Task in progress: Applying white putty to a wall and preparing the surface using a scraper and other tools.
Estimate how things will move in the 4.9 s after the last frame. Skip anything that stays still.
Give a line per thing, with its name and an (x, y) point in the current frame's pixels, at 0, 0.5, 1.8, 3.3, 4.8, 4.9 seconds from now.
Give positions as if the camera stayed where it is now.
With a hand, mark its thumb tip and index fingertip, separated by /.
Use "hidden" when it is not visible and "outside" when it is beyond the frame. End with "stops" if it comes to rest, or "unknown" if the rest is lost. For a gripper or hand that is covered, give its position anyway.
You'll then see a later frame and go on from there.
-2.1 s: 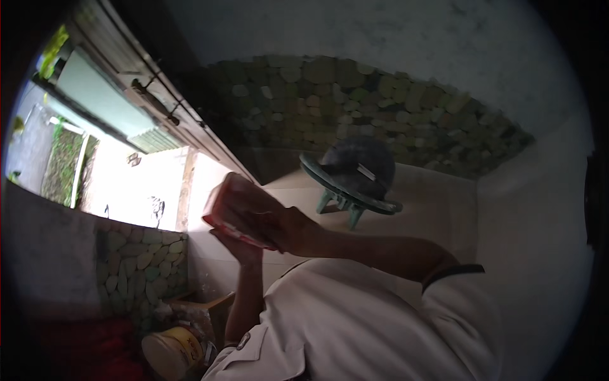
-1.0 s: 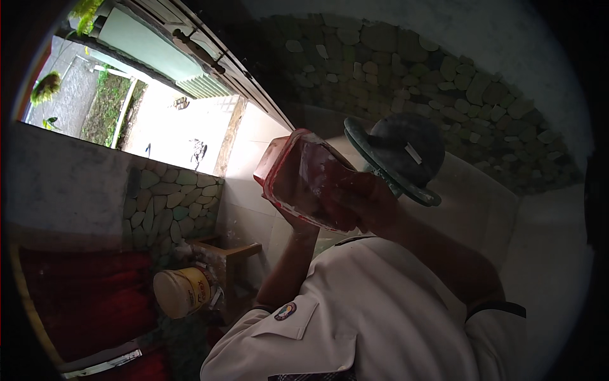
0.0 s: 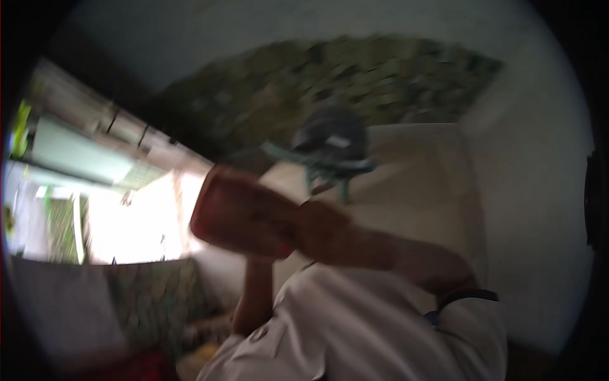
red plastic putty tub: (242, 213) (304, 230) (484, 226) (513, 127) (525, 124) (525, 123)
red plastic scraper: (276, 224) (329, 253) (504, 248) (536, 133) (536, 121) (536, 121)
left hand: (220, 219)/(224, 205) (281, 235)/(302, 203) (479, 213)/(487, 210) (507, 112)/(512, 120) (521, 105)/(525, 120) (521, 105)/(526, 120)
right hand: (276, 235)/(260, 220) (326, 267)/(318, 252) (503, 254)/(497, 249) (538, 142)/(537, 134) (535, 122)/(536, 122) (534, 122)/(536, 122)

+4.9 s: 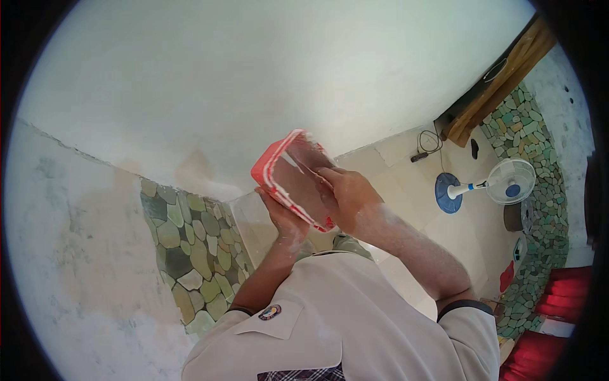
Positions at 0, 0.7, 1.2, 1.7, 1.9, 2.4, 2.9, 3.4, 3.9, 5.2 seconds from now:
red plastic putty tub: (293, 178) (341, 173) (421, 172) (497, 204) (503, 215) (519, 214) (535, 243) (544, 248) (555, 224) (556, 155)
red plastic scraper: (312, 173) (362, 168) (445, 178) (505, 225) (514, 235) (543, 231) (546, 256) (552, 252) (559, 231) (562, 162)
left hand: (253, 190)/(275, 163) (303, 180)/(325, 160) (401, 161)/(411, 153) (496, 186)/(499, 189) (505, 197)/(508, 207) (519, 211)/(521, 224) (537, 232)/(536, 246) (547, 230)/(544, 242) (556, 210)/(555, 218) (556, 148)/(554, 150)
right hand: (326, 194)/(318, 176) (377, 189)/(371, 170) (451, 190)/(445, 178) (504, 232)/(499, 229) (514, 239)/(509, 238) (542, 239)/(541, 234) (547, 259)/(545, 256) (553, 255)/(551, 252) (559, 231)/(558, 230) (563, 163)/(561, 164)

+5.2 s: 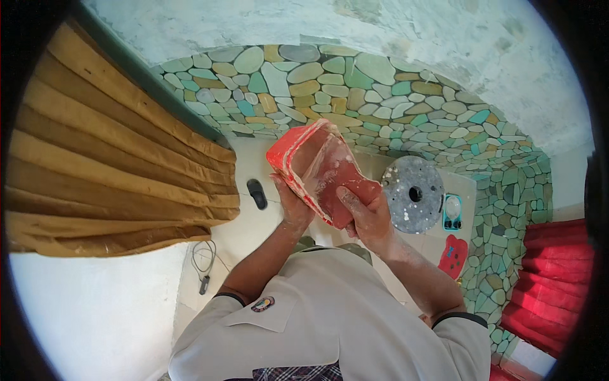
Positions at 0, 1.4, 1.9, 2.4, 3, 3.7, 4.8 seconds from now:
red plastic putty tub: (309, 167) (278, 75) (245, 76) (243, 82) (246, 81) (242, 77) (246, 69)
red plastic scraper: (341, 186) (346, 72) (297, 47) (340, 69) (322, 49) (295, 49) (324, 55)
left hand: (269, 175)/(301, 144) (262, 67)/(280, 66) (234, 71)/(251, 69) (230, 77)/(249, 76) (233, 75)/(252, 75) (230, 73)/(249, 72) (233, 61)/(252, 60)
right hand: (344, 190)/(338, 198) (347, 73)/(347, 73) (294, 55)/(303, 49) (338, 66)/(340, 68) (313, 54)/(320, 53) (296, 59)/(300, 49) (321, 59)/(326, 59)

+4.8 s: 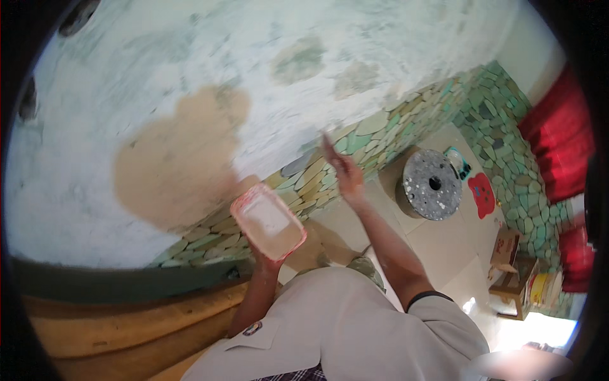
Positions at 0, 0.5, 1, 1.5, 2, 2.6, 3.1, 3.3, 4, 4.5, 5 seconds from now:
red plastic putty tub: (268, 222) (277, 217) hidden hidden hidden (311, 210) (323, 195) (343, 186) (423, 146) (441, 139) (426, 143)
red plastic scraper: (332, 153) (297, 214) (312, 212) (313, 227) (318, 236) (336, 234) (361, 203) (386, 188) (460, 150) (471, 141) (469, 90)
left hand: (247, 223)/(264, 207) (249, 216)/(269, 189) unknown
right hand: (336, 161)/(335, 154) (314, 233)/(304, 211) (325, 227)/(317, 204) (320, 239)/(312, 223) (327, 243)/(319, 226) (339, 238)/(331, 233) (378, 214)/(368, 213) (401, 200)/(392, 200) (467, 157)/(462, 157) (477, 148)/(473, 149) (474, 87)/(471, 85)

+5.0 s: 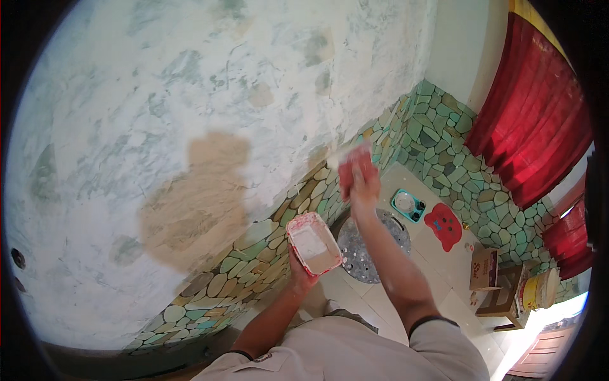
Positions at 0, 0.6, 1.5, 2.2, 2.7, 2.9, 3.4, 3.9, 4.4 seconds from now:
red plastic putty tub: (314, 244) (276, 273) (249, 292) (246, 296) (247, 294) (247, 296) (234, 289) (248, 283) (249, 286)
red plastic scraper: (354, 168) (305, 127) (299, 110) (311, 114) (272, 73) (249, 109) (241, 275) (243, 276) (241, 291)
left hand: (294, 239)/(315, 228) (269, 276)/(278, 261) (240, 297)/(256, 280) (237, 301)/(251, 285) (240, 299)/(253, 282) (238, 301)/(246, 283) (208, 290)/(223, 262) (216, 296)/(230, 264) (225, 297)/(235, 271)
right hand: (359, 162)/(358, 158) (310, 145)/(310, 128) (302, 130)/(303, 115) (314, 125)/(312, 120) (279, 85)/(273, 80) (255, 110)/(243, 107) (249, 278)/(247, 275) (254, 290)/(253, 281) (253, 301)/(253, 293)

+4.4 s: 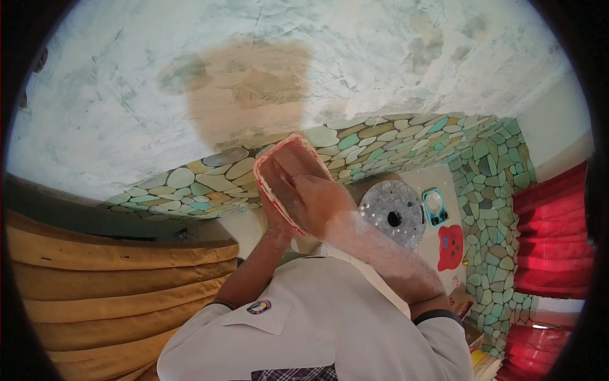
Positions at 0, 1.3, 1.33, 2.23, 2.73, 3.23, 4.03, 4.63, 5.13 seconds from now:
red plastic putty tub: (290, 181) (304, 176) (304, 175) (322, 162) (387, 154) (430, 155) (391, 162) (384, 157) (371, 158)
red plastic scraper: (287, 180) (330, 198) (330, 196) (365, 176) (427, 171) (468, 163) (500, 60) (492, 55) (505, 68)
left hand: (260, 180)/(283, 159) (267, 166)/(296, 151) (267, 166)/(295, 150) (295, 148)/(323, 145) (377, 140)/(396, 141) (422, 140)/(435, 144) (393, 159)/(395, 150) (379, 152)/(395, 153) (358, 152)/(382, 151)
right hand: (296, 196)/(298, 188) (328, 209)/(328, 200) (329, 209)/(328, 201) (371, 192)/(377, 183) (431, 185)/(433, 179) (476, 174)/(475, 169) (503, 72)/(503, 64) (500, 66)/(496, 59) (509, 76)/(505, 69)

